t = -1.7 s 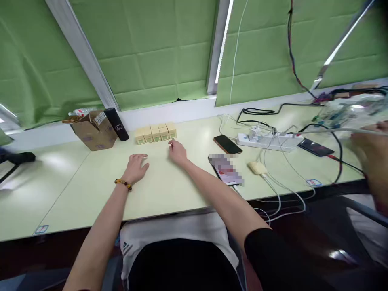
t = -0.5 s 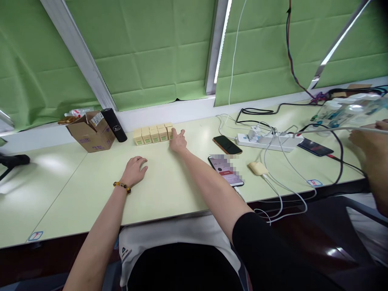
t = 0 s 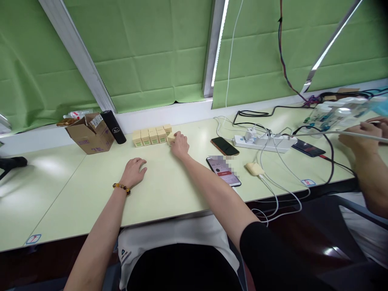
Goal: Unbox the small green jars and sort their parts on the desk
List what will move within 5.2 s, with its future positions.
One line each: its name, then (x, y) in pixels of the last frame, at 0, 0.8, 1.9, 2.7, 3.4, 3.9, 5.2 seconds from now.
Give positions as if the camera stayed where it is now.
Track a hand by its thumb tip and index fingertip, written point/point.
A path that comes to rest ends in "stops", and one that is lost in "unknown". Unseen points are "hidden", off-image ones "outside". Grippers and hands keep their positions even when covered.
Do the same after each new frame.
small yellow carton: (171, 139) (155, 161) (157, 160) (155, 155) stops
left hand: (146, 167)/(146, 163) (151, 165)/(153, 154) (152, 165)/(150, 154) (153, 161)/(148, 153) (153, 162)/(153, 155) (154, 163)/(156, 154) (154, 165)/(156, 151)
right hand: (174, 142)/(175, 136) (159, 168)/(159, 154) (163, 165)/(161, 153) (159, 161)/(159, 149) (161, 160)/(159, 145) (162, 162)/(160, 145) (165, 157)/(155, 154)

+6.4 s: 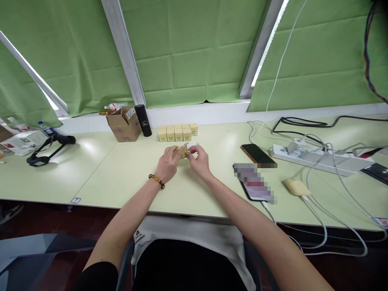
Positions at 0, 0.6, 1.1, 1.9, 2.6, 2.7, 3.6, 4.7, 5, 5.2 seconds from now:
small yellow carton: (180, 151) (165, 142) (171, 142) (182, 144) (182, 143) (181, 143) (183, 143) (185, 145) (179, 149) (180, 154)
small green jar body: (186, 153) (188, 152) (185, 161) stops
clear plastic jar cover: hidden (188, 155) (184, 164) stops
left hand: (174, 158)/(184, 145) (166, 147)/(158, 137) (165, 146)/(167, 140) (172, 150)/(175, 142) (178, 156)/(176, 143) (178, 156)/(175, 144) (180, 156)/(178, 145) (177, 154)/(175, 148) (173, 151)/(170, 151) (165, 151)/(168, 153)
right hand: (186, 150)/(188, 154) (192, 148)/(193, 150) (188, 155)/(186, 156) (184, 151)/(185, 147) (181, 151)/(188, 146) (181, 152)/(186, 146) (186, 147)/(186, 148) (188, 147)/(189, 147) (186, 152)/(185, 148) (186, 154)/(186, 142)

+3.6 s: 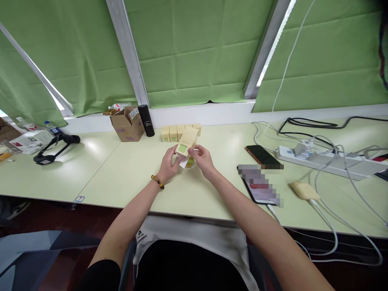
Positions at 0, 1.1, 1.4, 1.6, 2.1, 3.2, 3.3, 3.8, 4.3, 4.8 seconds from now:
small yellow carton: (186, 143) (188, 146) (182, 150) (184, 155) (167, 141) (153, 146) (154, 147) (157, 146) (153, 148) (153, 148)
left hand: (183, 157)/(182, 145) (180, 155)/(178, 149) (176, 152)/(173, 151) (168, 151)/(171, 153) (165, 147)/(161, 149) (158, 154)/(160, 149) (160, 155)/(160, 154) (161, 155)/(158, 148) (171, 154)/(172, 147) (182, 160)/(184, 156)
right hand: (189, 147)/(189, 149) (191, 147)/(192, 147) (189, 152)/(188, 148) (189, 155)/(189, 143) (193, 151)/(195, 142) (197, 154)/(194, 148) (197, 157)/(194, 148) (189, 166)/(188, 155) (187, 167)/(188, 157) (184, 168)/(185, 158)

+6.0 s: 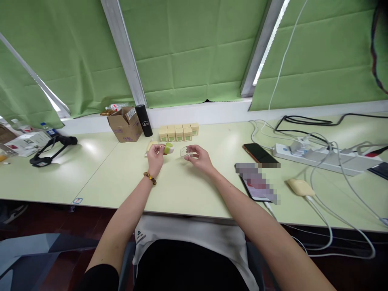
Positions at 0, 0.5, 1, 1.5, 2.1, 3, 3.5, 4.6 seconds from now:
small green jar body: (168, 148) (168, 150) (168, 150) (168, 150) (169, 151) (179, 152) stops
clear plastic jar cover: (187, 152) (190, 147) (199, 141) (206, 147) stops
white jar insert: (172, 150) (173, 151) (172, 151) (172, 151) (173, 151) (183, 154) stops
left hand: (165, 144)/(163, 149) (166, 145)/(163, 150) (166, 145)/(163, 150) (166, 145)/(163, 150) (168, 148)/(165, 151) (176, 151)/(173, 149) (180, 156)/(179, 148) (179, 156)/(180, 150)
right hand: (185, 157)/(187, 150) (191, 153)/(192, 144) (200, 141)/(202, 139) (209, 151)/(206, 150) (207, 150)/(203, 141) (179, 156)/(181, 151) (185, 156)/(181, 151) (182, 156)/(178, 153)

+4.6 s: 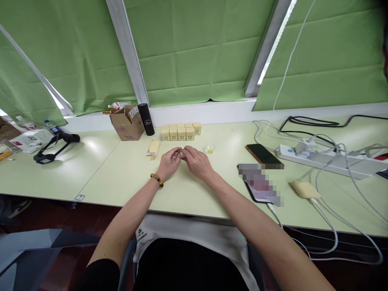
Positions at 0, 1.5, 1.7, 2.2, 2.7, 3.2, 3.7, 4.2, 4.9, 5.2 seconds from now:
white jar insert: (182, 154) (196, 145) (197, 143) (199, 143) (198, 143) (197, 146) (197, 149) hidden hidden hidden
left hand: (181, 155)/(182, 149) (179, 151)/(177, 146) (176, 149)/(174, 144) (176, 149)/(173, 144) (176, 150)/(174, 145) (176, 150)/(174, 145) (176, 150)/(173, 145) (178, 151)/(174, 145) (183, 155)/(180, 149) (183, 157)/(180, 146)
right hand: (184, 155)/(180, 152) (195, 145)/(196, 142) (202, 139)/(198, 144) (196, 145)/(200, 139) (196, 146)/(201, 140) (201, 149)/(194, 141) (201, 152)/(196, 144) (195, 150)/(190, 145) (181, 157)/(182, 148) (185, 151)/(184, 148)

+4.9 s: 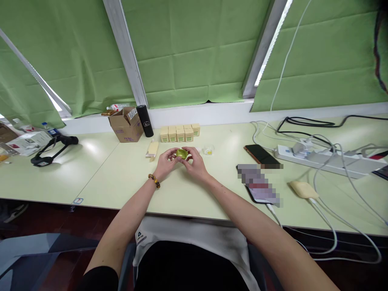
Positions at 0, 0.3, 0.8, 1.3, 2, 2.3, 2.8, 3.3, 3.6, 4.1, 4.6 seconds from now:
small green jar body: (182, 154) (183, 151) (183, 153) (183, 154) (182, 155) (182, 156) (184, 155) (182, 157) (182, 157) (182, 156) (198, 146)
left hand: (183, 157)/(179, 150) (182, 158)/(179, 148) (180, 154)/(179, 149) (179, 155)/(179, 152) (181, 156)/(178, 157) (181, 157)/(178, 158) (176, 153)/(175, 151) (176, 158)/(182, 159) (177, 158)/(182, 160) (179, 158)/(181, 160) (177, 153)/(178, 154)
right hand: (180, 158)/(181, 149) (184, 152)/(183, 149) (179, 159)/(181, 146) (181, 159)/(183, 149) (180, 161)/(181, 151) (180, 161)/(181, 151) (183, 160)/(183, 148) (182, 162)/(179, 152) (182, 163)/(179, 153) (182, 161)/(182, 150) (196, 149)/(201, 141)

